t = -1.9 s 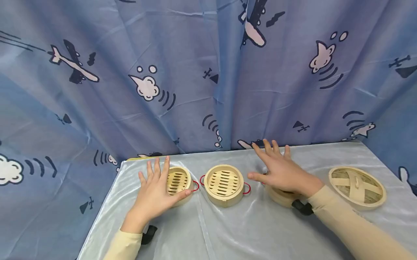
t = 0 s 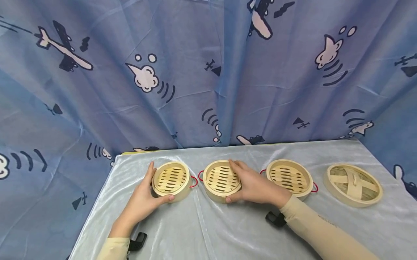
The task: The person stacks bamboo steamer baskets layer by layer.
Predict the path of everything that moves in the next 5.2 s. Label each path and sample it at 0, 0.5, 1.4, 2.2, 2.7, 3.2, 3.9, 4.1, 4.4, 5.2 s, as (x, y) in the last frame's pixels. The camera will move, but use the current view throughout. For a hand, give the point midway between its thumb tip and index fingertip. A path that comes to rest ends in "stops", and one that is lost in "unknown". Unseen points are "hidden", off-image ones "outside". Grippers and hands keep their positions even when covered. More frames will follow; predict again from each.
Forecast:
bamboo steamer basket with red handles: (222, 181) (222, 179) (211, 169) (194, 170) (185, 171) (173, 172) (168, 171) stops
right hand: (234, 177) (235, 176) (223, 167) (204, 169) (196, 171) (186, 172) (180, 172) stops

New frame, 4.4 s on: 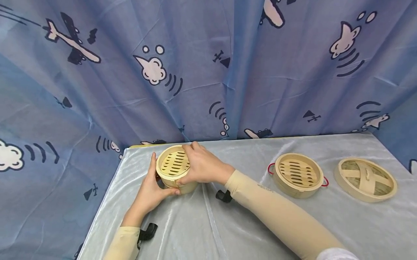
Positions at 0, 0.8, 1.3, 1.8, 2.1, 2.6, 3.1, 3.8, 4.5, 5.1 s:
right hand: (187, 165) (188, 165) (193, 163) (206, 160) (215, 156) (224, 157) (233, 156) (254, 158) (269, 158) (283, 158)

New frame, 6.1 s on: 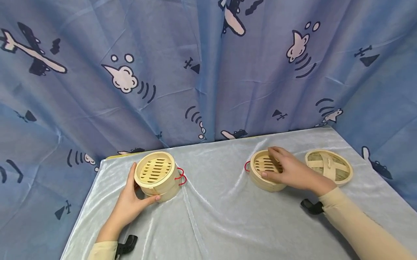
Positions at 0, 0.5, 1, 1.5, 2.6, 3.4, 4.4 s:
bamboo steamer basket with red handles: (269, 170) (269, 170) (270, 170) (269, 170) (254, 166) (239, 163) (217, 159)
right hand: (272, 160) (276, 162) (277, 163) (276, 163) (263, 158) (250, 155) (228, 150)

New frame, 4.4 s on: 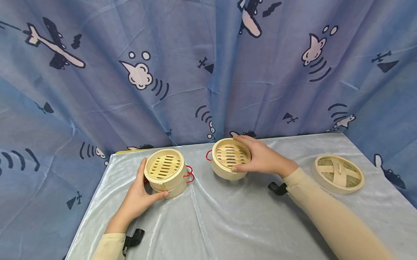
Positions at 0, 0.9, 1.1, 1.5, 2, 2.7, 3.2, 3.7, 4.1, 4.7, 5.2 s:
bamboo steamer basket with red handles: (231, 158) (216, 155) (212, 155) (202, 155) (194, 156) (181, 157) (170, 159) (164, 159) (161, 158) stops
right hand: (238, 151) (224, 149) (221, 148) (211, 149) (203, 149) (190, 150) (178, 152) (171, 151) (168, 151) stops

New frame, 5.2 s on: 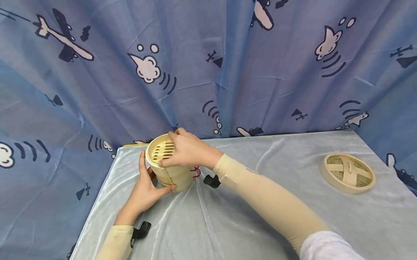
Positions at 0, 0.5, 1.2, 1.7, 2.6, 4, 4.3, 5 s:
right hand: (172, 147) (174, 148) (174, 148) (179, 144) (213, 138) (275, 137) (288, 140) (321, 152)

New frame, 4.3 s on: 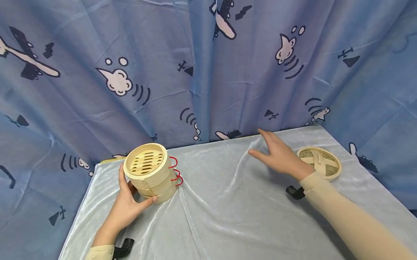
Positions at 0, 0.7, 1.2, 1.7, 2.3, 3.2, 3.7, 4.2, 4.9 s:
woven bamboo steamer lid: (319, 163) (319, 163) (319, 163) (315, 163) (314, 162) (289, 153) (268, 150) (249, 150) (225, 150)
right hand: (261, 139) (291, 147) (312, 155) (319, 160) (318, 159) (290, 149) (272, 148) (254, 149) (231, 150)

